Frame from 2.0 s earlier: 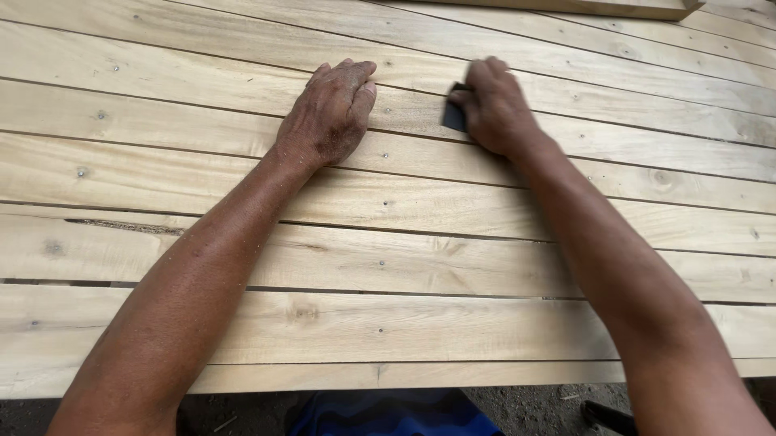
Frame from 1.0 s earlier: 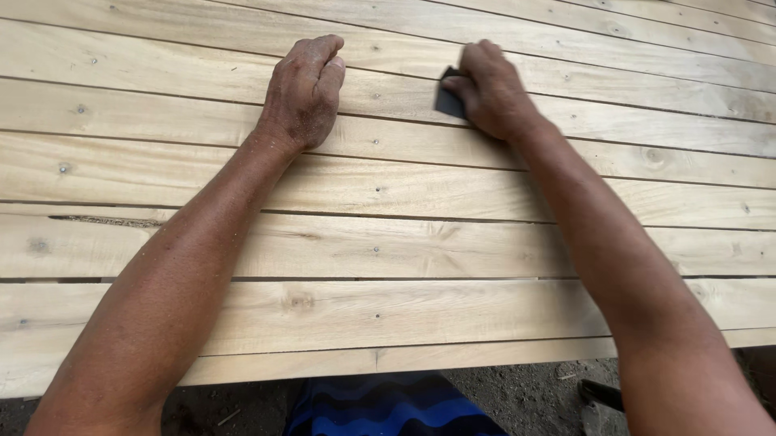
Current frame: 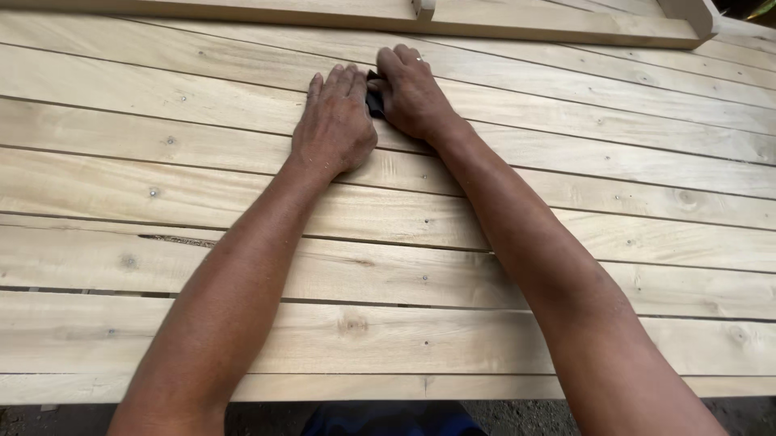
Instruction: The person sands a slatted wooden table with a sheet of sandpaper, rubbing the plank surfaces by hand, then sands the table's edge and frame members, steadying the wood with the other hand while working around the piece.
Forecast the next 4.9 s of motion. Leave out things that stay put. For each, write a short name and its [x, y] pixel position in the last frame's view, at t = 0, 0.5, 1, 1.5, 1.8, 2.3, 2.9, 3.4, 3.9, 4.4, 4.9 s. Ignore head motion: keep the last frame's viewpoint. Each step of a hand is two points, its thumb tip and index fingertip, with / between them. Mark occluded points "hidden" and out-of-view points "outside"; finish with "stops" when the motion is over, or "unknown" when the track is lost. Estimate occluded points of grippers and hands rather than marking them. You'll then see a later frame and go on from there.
dark folded sandpaper: [376, 97] [428, 84] [459, 79] [465, 84] [390, 83] [386, 91] [407, 137] [325, 134] [262, 118] [309, 86] [408, 86]
left hand: [364, 105]/[360, 66] [382, 110]/[362, 64] [380, 109]/[353, 59] [362, 100]/[343, 49] [360, 107]/[344, 57] [364, 104]/[349, 57] [360, 87]/[349, 58] [337, 55]/[339, 45] [235, 88]/[230, 51] [216, 90]/[207, 49] [213, 87]/[195, 42]
right hand: [377, 77]/[391, 75] [424, 66]/[439, 60] [452, 58]/[466, 56] [449, 62]/[467, 61] [382, 66]/[398, 61] [379, 75]/[396, 71] [406, 121]/[423, 120] [326, 109]/[322, 96] [261, 97]/[276, 94] [306, 66]/[318, 61] [404, 65]/[417, 63]

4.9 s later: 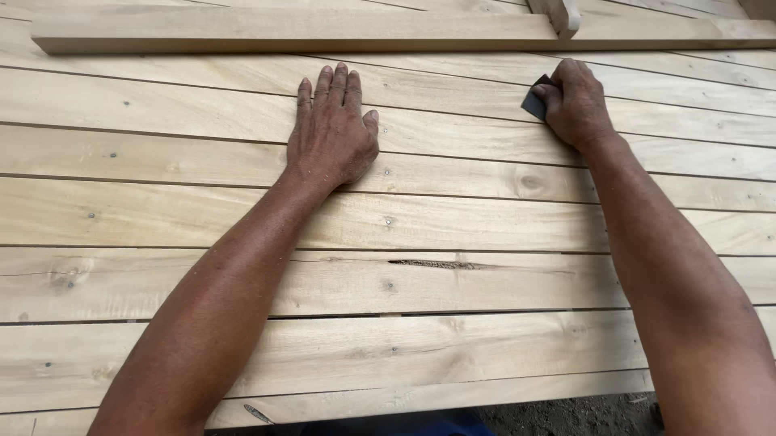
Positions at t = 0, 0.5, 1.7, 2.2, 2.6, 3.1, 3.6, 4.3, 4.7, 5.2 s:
dark folded sandpaper: [537, 101] [513, 90] [349, 69] [524, 80] [294, 48] [341, 72] [464, 112] [484, 141] [243, 168] [489, 177]
left hand: [372, 114]/[349, 71] [376, 83]/[344, 32] [325, 89]/[300, 50] [329, 86]/[300, 45] [297, 60]/[272, 29] [253, 86]/[227, 45] [244, 92]/[222, 52] [252, 122]/[247, 83] [225, 103]/[237, 82] [230, 156]/[221, 111]
right hand: [533, 81]/[550, 80] [507, 69]/[526, 68] [336, 45]/[348, 45] [511, 60]/[532, 55] [278, 35]/[286, 32] [331, 52]/[346, 47] [456, 91]/[474, 89] [479, 122]/[499, 121] [250, 143]/[248, 134] [489, 158]/[507, 164]

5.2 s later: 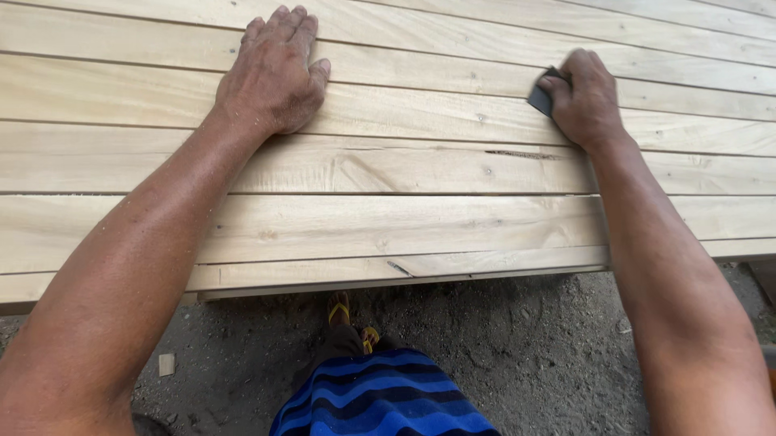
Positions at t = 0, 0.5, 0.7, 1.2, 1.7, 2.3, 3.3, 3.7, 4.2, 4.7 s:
dark folded sandpaper: [543, 94] [468, 82] [408, 53] [398, 27] [247, 22] outside [434, 5] [275, 20] [431, 15] [386, 41]
left hand: [320, 63]/[305, 21] [249, 64]/[228, 14] [210, 31]/outside [210, 53]/outside [206, 42]/outside [216, 45]/outside [207, 43]/outside [239, 4]/outside outside outside
right hand: [545, 75]/[563, 79] [466, 61]/[487, 60] [406, 29]/[424, 24] [394, 6]/[411, 1] [242, 1]/outside outside outside [272, 3]/outside outside [384, 21]/[401, 22]

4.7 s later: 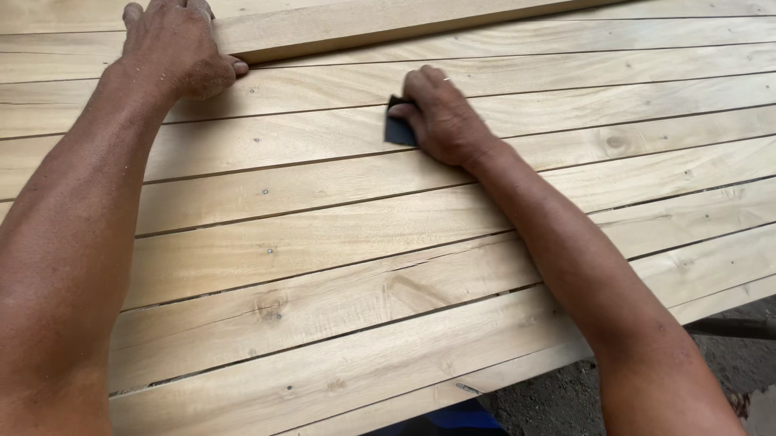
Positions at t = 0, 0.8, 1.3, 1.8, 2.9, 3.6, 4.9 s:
dark folded sandpaper: [400, 125] [460, 116] [395, 94] [392, 114] [320, 147] [339, 159] [354, 160]
long wooden beam with brackets: [509, 8] [599, 8] [636, 30] [641, 40] [603, 50] [641, 40] [636, 41]
left hand: [250, 70]/[209, 19] [263, 95]/[219, 82] [308, 193]/[258, 170] [314, 223]/[262, 161] [291, 229]/[242, 167] [282, 227]/[243, 177] [347, 208]/[302, 162]
right hand: [395, 107]/[412, 105] [460, 82]/[472, 84] [400, 58]/[410, 63] [397, 95]/[402, 94] [322, 127]/[324, 121] [249, 190]/[267, 172] [405, 186]/[358, 138]

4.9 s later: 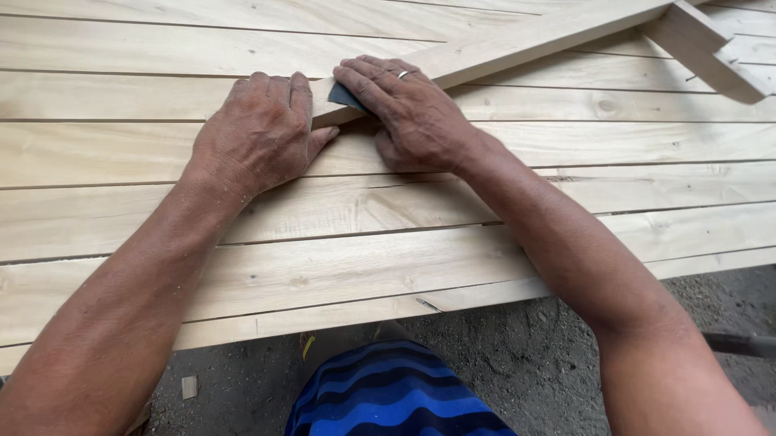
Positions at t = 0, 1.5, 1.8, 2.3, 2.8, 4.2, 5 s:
dark folded sandpaper: [348, 94] [408, 88] [493, 45] [481, 51] [431, 78] [376, 109] [559, 30]
long wooden beam with brackets: [637, 10] [588, 18] [574, 26] [582, 28] [605, 23] [617, 19] [664, 6]
left hand: [335, 136]/[296, 86] [324, 140]/[291, 115] [329, 141]/[295, 99] [332, 147]/[297, 105] [352, 153]/[298, 125] [325, 82]/[311, 76] [451, 132]/[402, 90]
right hand: [396, 129]/[353, 73] [448, 108]/[423, 60] [508, 76]/[492, 8] [492, 88]/[487, 27] [479, 96]/[422, 56] [419, 117]/[372, 81] [582, 62]/outside

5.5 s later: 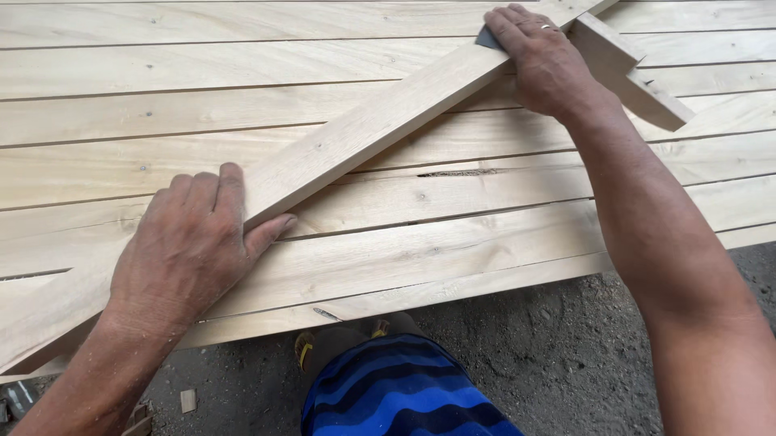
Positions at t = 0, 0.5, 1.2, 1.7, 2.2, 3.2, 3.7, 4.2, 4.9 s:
dark folded sandpaper: [492, 38] [501, 48] [439, 117] [413, 147] [407, 124] [447, 82] [488, 39] [534, 17] [605, 63]
long wooden beam with brackets: [560, 12] [558, 17] [548, 16] [541, 13] [532, 3] [558, 6] [578, 4] [580, 2] [565, 17]
left hand: [286, 235]/[227, 180] [367, 184]/[319, 143] [389, 181]/[349, 127] [390, 181]/[351, 133] [392, 169]/[354, 134] [399, 168]/[355, 132] [464, 126]/[411, 95] [464, 133]/[409, 87] [529, 92]/[495, 38]
right hand: [506, 71]/[480, 8] [531, 74]/[494, 13] [499, 136]/[451, 83] [469, 146]/[419, 105] [436, 128]/[391, 106] [494, 93]/[438, 70] [538, 58]/[489, 17] [561, 45]/outside [611, 81]/[617, 31]

